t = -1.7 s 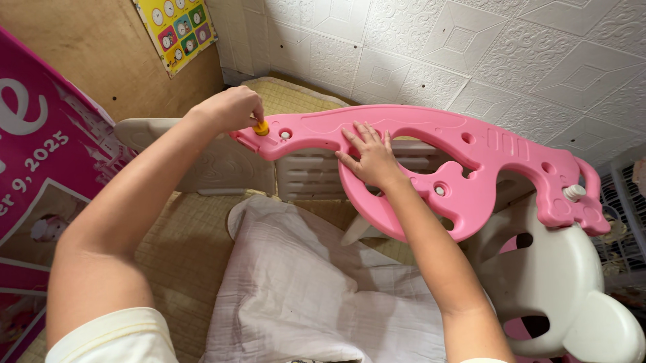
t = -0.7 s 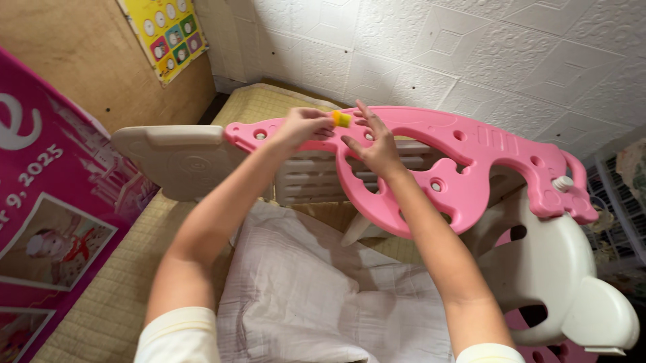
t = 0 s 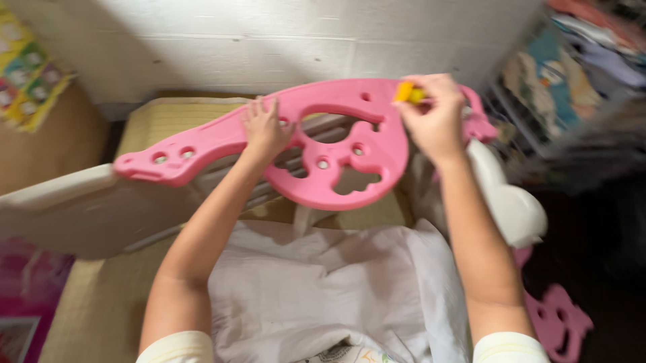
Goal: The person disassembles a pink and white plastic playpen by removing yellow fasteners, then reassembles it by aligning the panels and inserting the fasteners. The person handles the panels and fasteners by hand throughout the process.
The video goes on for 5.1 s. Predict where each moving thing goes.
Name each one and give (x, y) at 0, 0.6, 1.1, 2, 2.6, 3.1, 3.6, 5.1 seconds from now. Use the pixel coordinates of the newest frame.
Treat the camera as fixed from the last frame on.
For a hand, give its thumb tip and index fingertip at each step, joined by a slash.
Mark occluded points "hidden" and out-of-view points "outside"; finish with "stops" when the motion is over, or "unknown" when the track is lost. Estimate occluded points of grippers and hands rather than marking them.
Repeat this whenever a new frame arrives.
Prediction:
yellow plastic fastener: (409, 94) (538, 276) (472, 287) hidden hidden hidden hidden hidden
pink side panel: (328, 144) (328, 144) (328, 144) (328, 144) (328, 144) (333, 147) (336, 135) (400, 118)
small white seat: (308, 217) (308, 217) (308, 217) (308, 217) (315, 217) (313, 216) (317, 211) (325, 181)
left hand: (292, 126)/(273, 97) (299, 125)/(279, 100) (292, 125)/(274, 104) (261, 129)/(243, 111) (311, 211)/(317, 196) (323, 189)/(327, 161) (326, 184)/(326, 160) (306, 163)/(301, 144)
right hand: (397, 102)/(406, 83) (537, 280)/(537, 273) (463, 279)/(474, 281) (413, 128)/(412, 112) (370, 138)/(387, 109) (385, 128)/(381, 131) (392, 120)/(387, 121) (444, 123)/(439, 121)

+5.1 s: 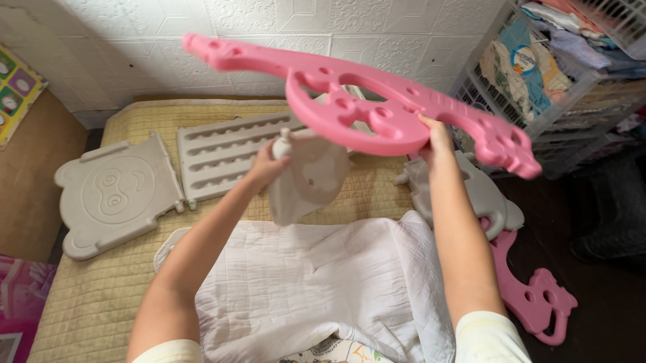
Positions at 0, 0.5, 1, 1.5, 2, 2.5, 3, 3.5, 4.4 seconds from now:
pink side panel: (368, 109) (413, 116) (410, 134) (417, 140) (375, 127) (308, 100) (227, 100) (77, 98) (88, 126)
small white seat: (308, 176) (289, 164) (287, 182) stops
white eared panel with handle slots: (469, 197) (469, 197) (469, 197) (469, 197) (469, 197) (493, 193) (495, 177) (289, 133) (139, 211)
left hand: (288, 160)/(282, 141) (256, 160)/(247, 161) (273, 172)/(246, 155) (395, 137)/(398, 124) (374, 97)/(368, 80) (269, 70)/(253, 66) (178, 75)/(158, 68) outside outside
right hand: (422, 113)/(417, 111) (462, 133)/(457, 133) (451, 145)/(449, 144) (474, 152)/(465, 151) (490, 215)/(494, 218) (481, 231)/(487, 241) (509, 189)/(507, 190) (351, 174)/(346, 146) (180, 224)/(158, 217)

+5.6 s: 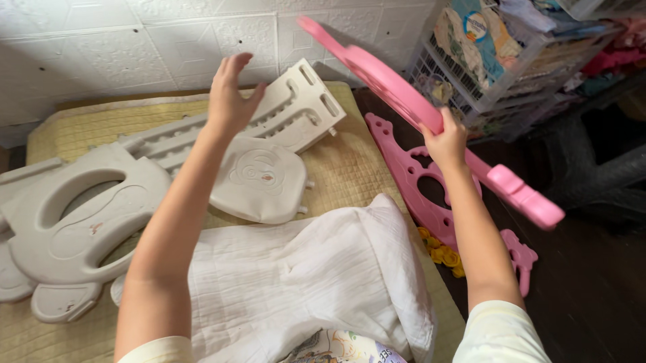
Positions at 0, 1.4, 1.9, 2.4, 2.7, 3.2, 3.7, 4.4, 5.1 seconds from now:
pink side panel: (416, 109) (439, 177) (415, 160) stops
long white grooved panel: (237, 126) (237, 126) (237, 126) (231, 123) (234, 121) (284, 120) (305, 130) (328, 125) (301, 111)
small white seat: (257, 179) (264, 179) (101, 150) (75, 202) stops
left hand: (263, 84)/(250, 54) (235, 187)/(235, 193) (88, 187)/(94, 186) (45, 232)/(24, 265) (99, 177)/(30, 176) (191, 180)/(140, 166) (179, 180)/(130, 159) (197, 166)/(152, 150) (190, 158)/(197, 152)
right hand: (421, 123)/(435, 112) (424, 189)/(431, 173) (333, 127)/(336, 127) (299, 117)/(306, 127) (302, 116)/(306, 121) (359, 115)/(363, 122) (374, 130)/(388, 146) (414, 113)/(406, 119) (366, 115)/(373, 106)

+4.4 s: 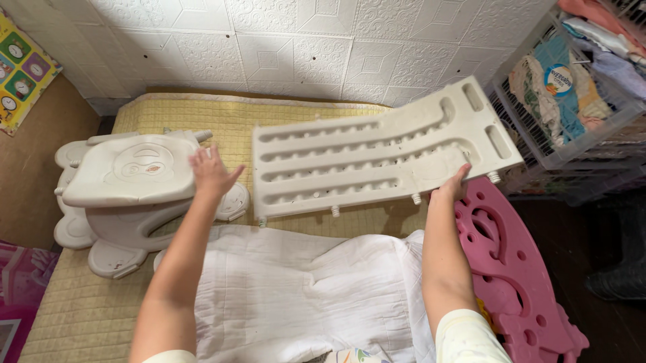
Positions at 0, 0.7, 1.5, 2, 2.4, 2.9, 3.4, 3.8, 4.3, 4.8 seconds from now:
long white grooved panel: (382, 159) (360, 142) (339, 166) (330, 171) (327, 145) (307, 185) (326, 166) (342, 174) (342, 179) (338, 187)
left hand: (244, 166)/(209, 142) (241, 159)/(248, 154) (254, 131)/(242, 139) (283, 181)/(286, 178) (339, 178)/(324, 176) (352, 189)/(342, 183) (298, 169)/(285, 136) (306, 168)/(302, 145) (293, 173)/(284, 145) (289, 175)/(283, 145)
right hand: (471, 162)/(459, 166) (419, 153)/(428, 145) (418, 116)/(413, 119) (372, 120)/(391, 104) (293, 170)/(311, 147) (298, 192)/(298, 192) (349, 163)/(345, 159) (371, 161)/(362, 147) (383, 161)/(377, 151) (402, 146)/(406, 136)

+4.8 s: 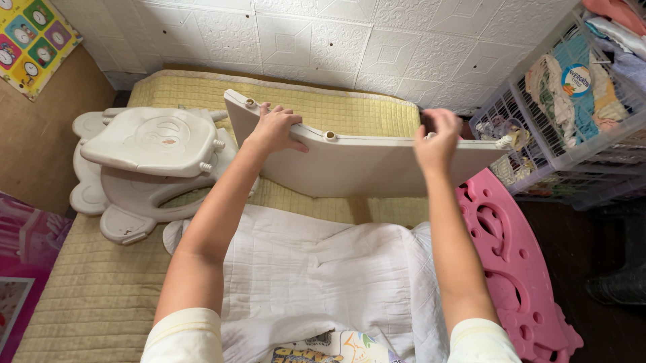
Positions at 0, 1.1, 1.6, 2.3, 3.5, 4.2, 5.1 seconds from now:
pink side panel: (500, 242) (500, 242) (500, 242) (500, 242) (499, 237) (530, 213) (614, 167)
left hand: (303, 153)/(299, 123) (306, 154)/(298, 125) (153, 130)/(106, 134) (252, 107)/(223, 82) (348, 149)/(331, 131) (347, 155)/(329, 136) (336, 132)/(321, 125)
right hand: (418, 130)/(422, 120) (344, 157)/(355, 143) (346, 126)/(359, 139) (354, 123)/(358, 132) (439, 243)/(449, 233) (528, 225)/(548, 228) outside

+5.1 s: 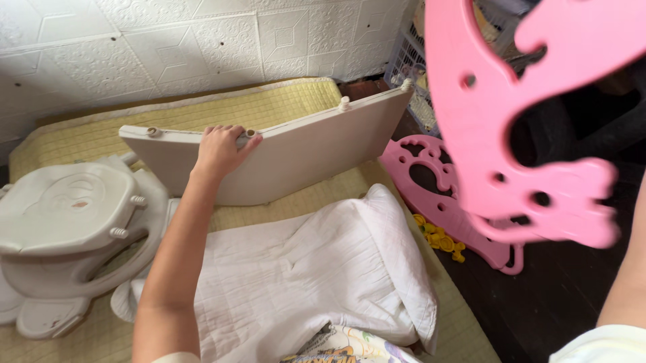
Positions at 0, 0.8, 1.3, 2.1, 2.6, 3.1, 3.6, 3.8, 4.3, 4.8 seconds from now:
pink side panel: (505, 91) (370, 69) (264, 52) (259, 60) (270, 31) (308, 74) (307, 101) (303, 109) (296, 116) (299, 115)
long white grooved panel: (278, 156) (278, 166) (275, 164) (284, 162) (284, 162) (287, 172) (287, 181) (287, 181) (280, 187) (275, 192)
left hand: (260, 137)/(243, 135) (249, 132)/(224, 98) (222, 111)/(218, 106) (209, 113)/(203, 104) (236, 134)/(231, 129) (226, 155)/(219, 146) (224, 171)/(222, 160) (227, 174)/(226, 164) (229, 176)/(227, 165) (227, 188)/(225, 174)

